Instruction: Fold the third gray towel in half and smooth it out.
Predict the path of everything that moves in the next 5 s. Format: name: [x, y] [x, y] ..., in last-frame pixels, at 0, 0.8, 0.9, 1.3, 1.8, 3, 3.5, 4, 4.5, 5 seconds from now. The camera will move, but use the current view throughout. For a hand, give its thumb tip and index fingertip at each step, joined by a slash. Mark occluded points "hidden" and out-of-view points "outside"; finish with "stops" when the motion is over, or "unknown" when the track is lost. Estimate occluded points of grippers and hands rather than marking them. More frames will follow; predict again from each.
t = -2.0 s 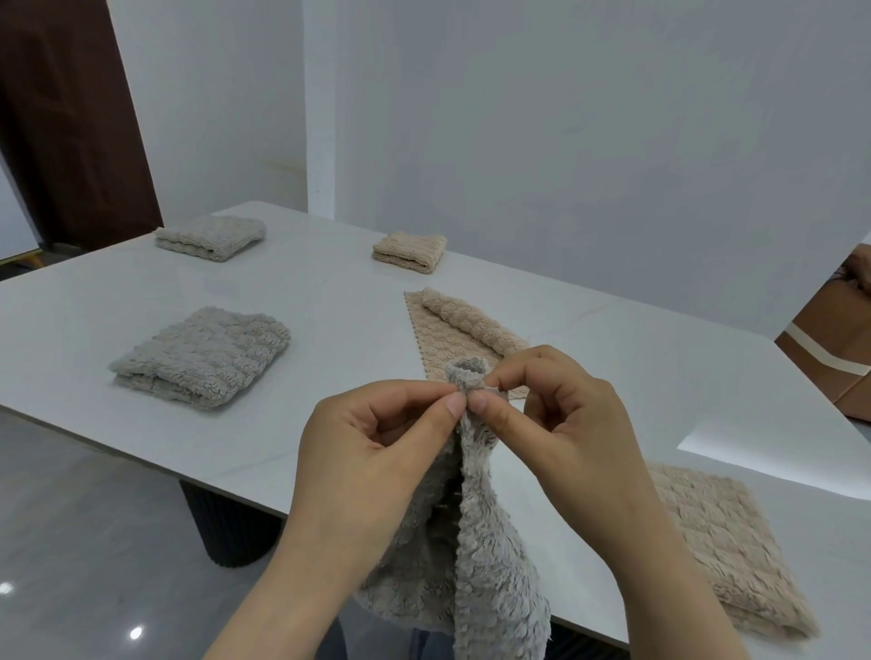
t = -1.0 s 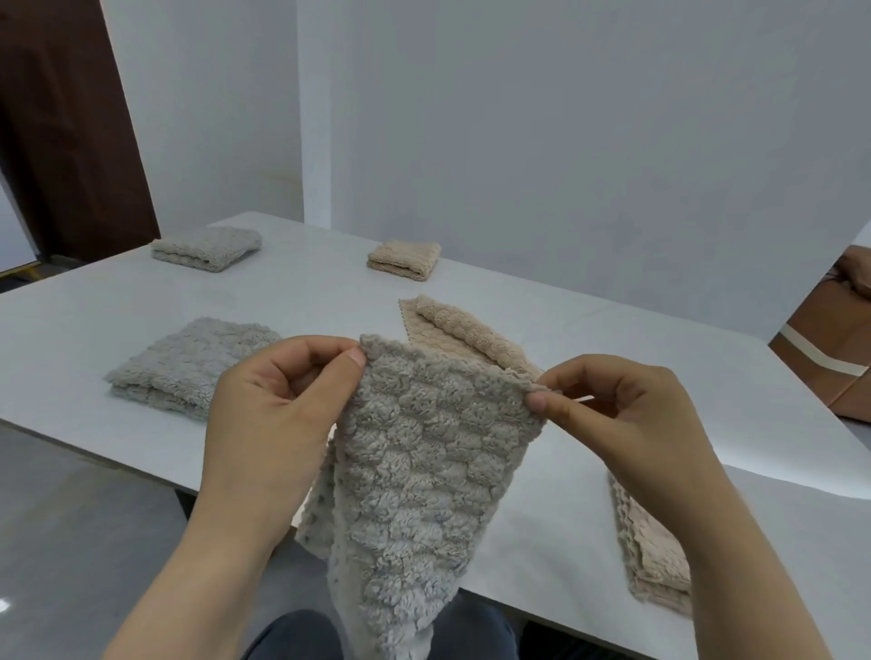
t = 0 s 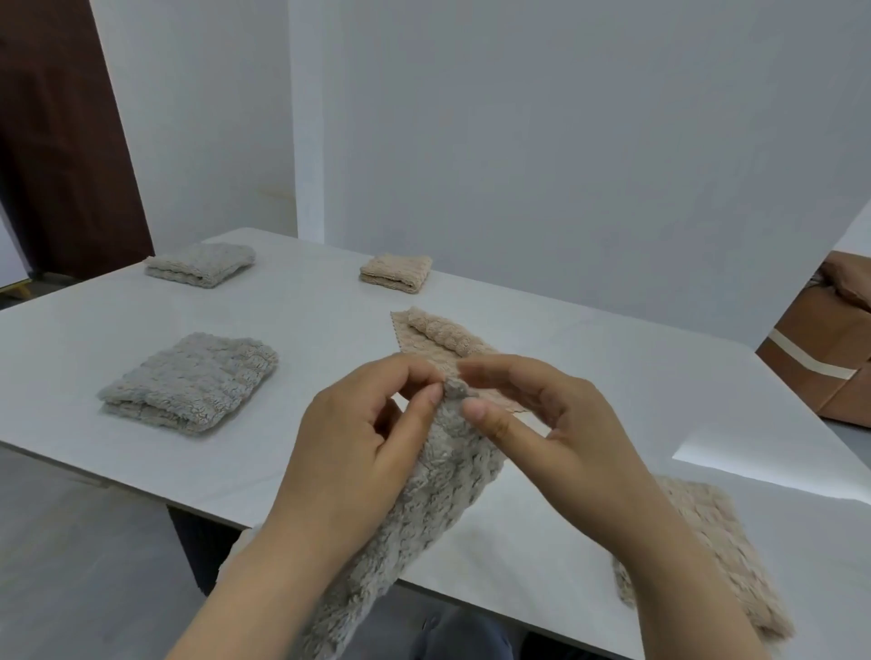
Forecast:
gray textured towel: [408, 510] [460, 514] [460, 513] [476, 503] [489, 504] [490, 494] [494, 488] [502, 511] [507, 514] [498, 520]
left hand: [441, 388]/[451, 395] [455, 431]/[444, 434] [460, 446]/[442, 446] [449, 490]/[434, 497] [447, 543]/[421, 549] [364, 503]/[361, 509] [374, 442]/[375, 461] [395, 539]/[369, 562] [398, 548]/[392, 574] [370, 500]/[356, 498]
right hand: [461, 400]/[455, 370] [501, 376]/[504, 392] [506, 373]/[510, 388] [532, 363]/[535, 380] [565, 356]/[565, 372] [609, 372]/[606, 381] [617, 384]/[612, 394] [606, 401]/[600, 408] [610, 406]/[604, 414] [607, 414]/[602, 419]

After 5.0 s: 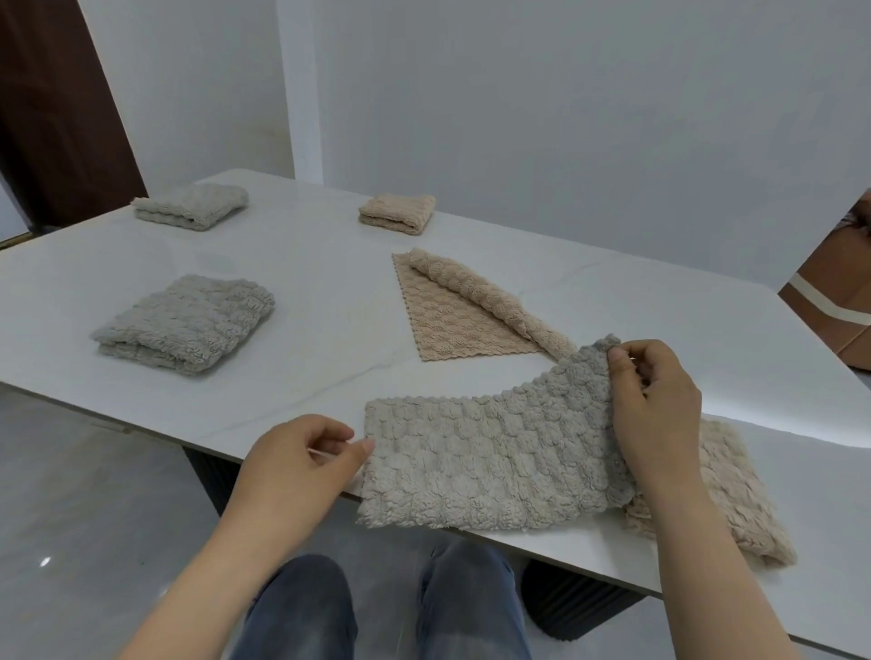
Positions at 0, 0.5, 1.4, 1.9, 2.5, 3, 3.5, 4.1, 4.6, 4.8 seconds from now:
gray textured towel: [501, 456] [501, 453] [489, 369] [486, 388] [466, 391] [440, 426] [452, 438] [438, 435] [451, 400] [452, 376]
left hand: [370, 436]/[356, 434] [406, 420]/[369, 413] [343, 317]/[346, 324] [368, 310]/[367, 333] [444, 336]/[452, 336] [427, 354]/[450, 354] [432, 356]/[450, 349] [434, 368]/[436, 354] [386, 320]/[392, 321] [390, 300]/[400, 304]
right hand: [617, 349]/[612, 356] [618, 347]/[611, 354] [658, 333]/[645, 341] [641, 324]/[632, 334] [494, 348]/[499, 350] [480, 372]/[458, 325] [458, 362]/[470, 357] [478, 367]/[496, 371] [505, 340]/[526, 328] [542, 319]/[533, 315]

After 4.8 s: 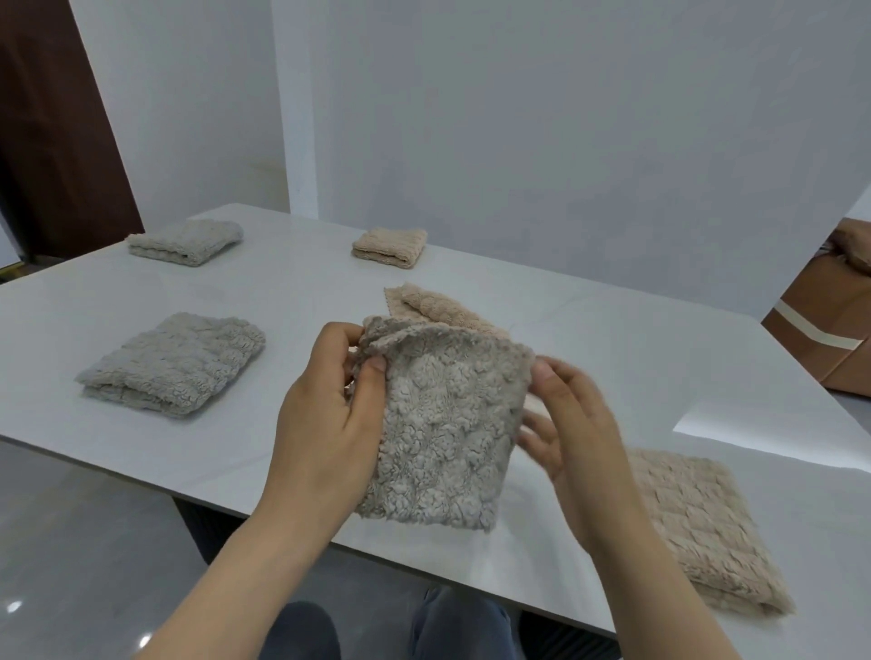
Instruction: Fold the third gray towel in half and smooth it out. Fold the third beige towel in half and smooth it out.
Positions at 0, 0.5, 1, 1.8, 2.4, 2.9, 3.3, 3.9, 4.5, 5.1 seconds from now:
gray textured towel: [441, 425] [507, 367] [585, 321] [620, 305] stops
beige textured towel: [438, 309] [438, 309] [438, 309] [438, 309] [438, 309] [438, 309] [438, 309] [438, 309] [456, 328] [429, 336]
left hand: [379, 350]/[389, 355] [462, 307]/[457, 287] [570, 301]/[571, 268] [607, 292]/[598, 276] [606, 300]/[592, 288] [591, 300]/[588, 286] [533, 339]/[539, 321] [445, 396]/[447, 367] [425, 390]/[425, 399] [399, 355]/[403, 363]
right hand: [529, 367]/[521, 359] [551, 343]/[542, 350] [601, 310]/[600, 315] [639, 299]/[647, 302] [648, 304]/[655, 302] [652, 302]/[661, 290] [586, 317]/[588, 298] [506, 377]/[506, 357] [494, 401]/[488, 371] [501, 396]/[497, 403]

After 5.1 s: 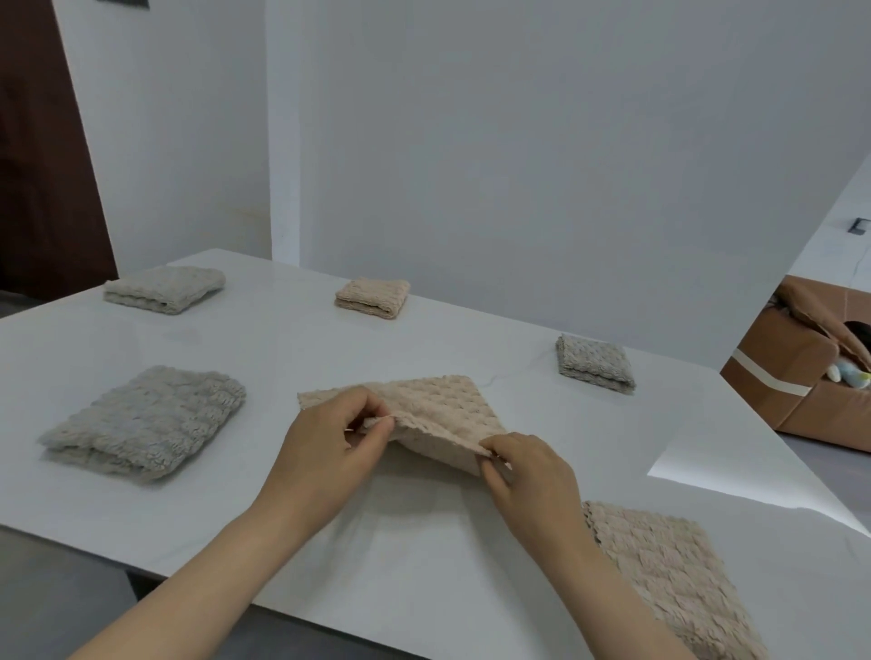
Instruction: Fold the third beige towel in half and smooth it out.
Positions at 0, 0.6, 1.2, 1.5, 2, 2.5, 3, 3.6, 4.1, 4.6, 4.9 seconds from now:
beige textured towel: [425, 416] [444, 426] [476, 442] [475, 455] [455, 509] [447, 531] [453, 571] [452, 589] [450, 598] [453, 599] [441, 593]
left hand: [387, 420]/[390, 429] [349, 394]/[342, 376] [294, 280]/[331, 300] [273, 244]/[303, 277] [327, 355]/[329, 393] [387, 374]/[401, 404] [444, 436]/[466, 462] [432, 475]/[448, 470] [418, 465]/[438, 453] [423, 473]/[446, 473] [410, 470]/[432, 483]
right hand: [485, 458]/[481, 464] [570, 413]/[572, 428] [682, 327]/[693, 350] [741, 299]/[736, 324] [607, 381]/[604, 397] [546, 399]/[538, 408] [489, 445]/[483, 434] [456, 471]/[453, 465] [426, 463]/[439, 469] stops

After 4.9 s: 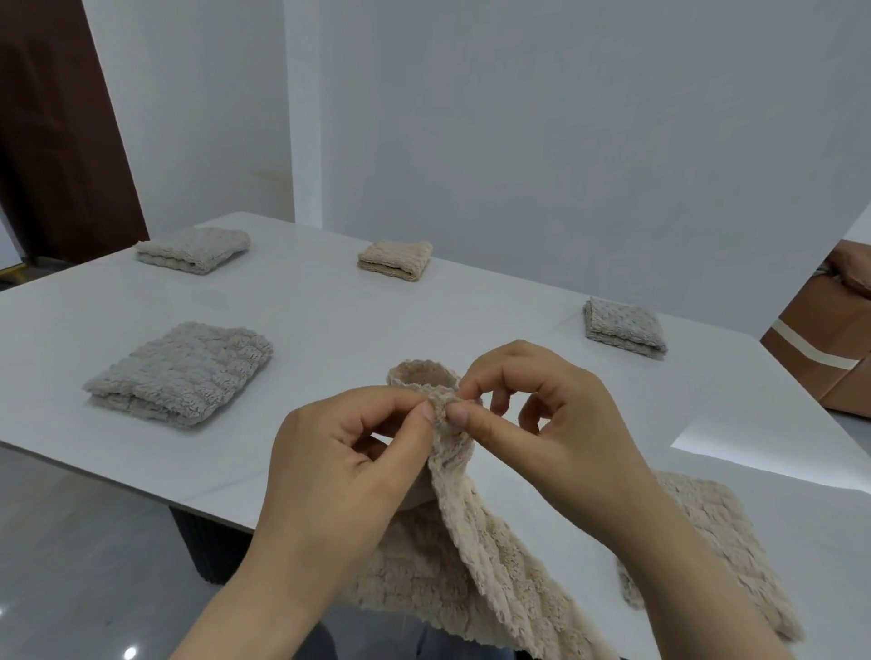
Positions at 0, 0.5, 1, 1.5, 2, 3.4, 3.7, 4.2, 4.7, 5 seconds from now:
beige textured towel: [463, 538] [385, 501] [398, 481] [397, 495] [416, 505] [461, 516] [476, 510] [494, 499] [484, 494] [476, 489]
left hand: [434, 412]/[455, 426] [354, 340]/[362, 379] [341, 321]/[361, 358] [391, 336]/[413, 362] [421, 347]/[448, 367] [411, 495]/[406, 493] [400, 519]/[398, 523] [388, 537]/[359, 574] [340, 520]/[344, 530] [313, 487]/[315, 477]
right hand: [446, 409]/[456, 414] [490, 409]/[501, 404] [511, 366]/[519, 345] [490, 357]/[482, 329] [450, 375]/[454, 365] [505, 365]/[498, 382] [537, 361]/[530, 375] [587, 343]/[579, 353] [601, 353]/[592, 360] [613, 367]/[602, 373]

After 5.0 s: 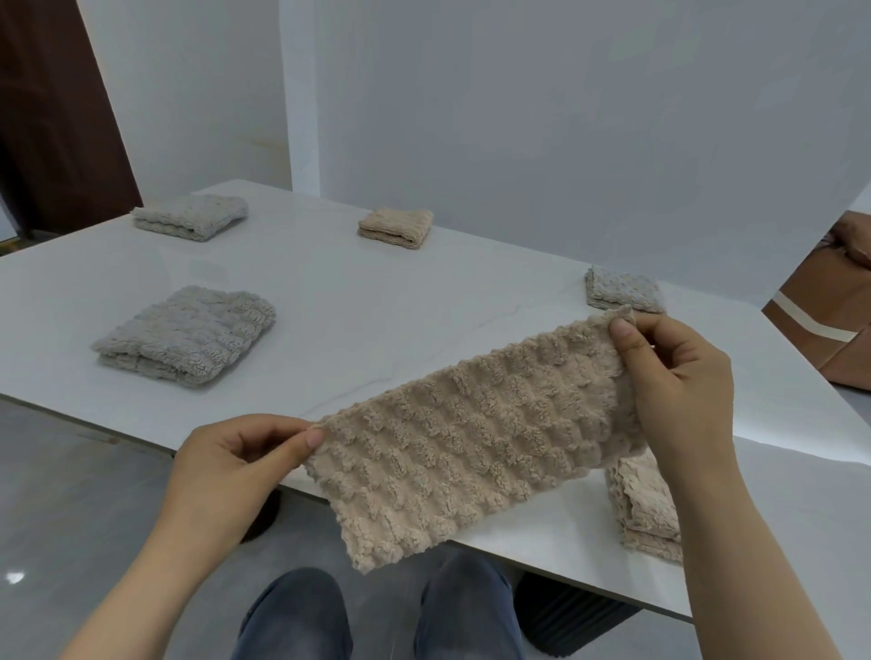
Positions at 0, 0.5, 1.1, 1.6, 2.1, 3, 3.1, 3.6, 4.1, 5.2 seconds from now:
beige textured towel: [479, 435] [463, 437] [450, 441] [443, 428] [444, 452] [440, 452] [440, 452] [445, 464] [449, 466] [426, 416]
left hand: [322, 436]/[323, 426] [307, 404]/[300, 424] [313, 373]/[317, 386] [401, 354]/[408, 358] [432, 393]/[440, 376] [424, 395]/[436, 377] [422, 392]/[434, 375] [434, 390]/[445, 377] [445, 405]/[451, 382] [354, 341]/[367, 341]
right hand: [615, 319]/[604, 325] [610, 341]/[597, 366] [593, 363]/[586, 385] [495, 376]/[495, 381] [491, 374]/[468, 345] [442, 393]/[451, 378] [446, 387]/[457, 380] [452, 378]/[463, 380] [445, 378]/[458, 377] [480, 406]/[466, 378]

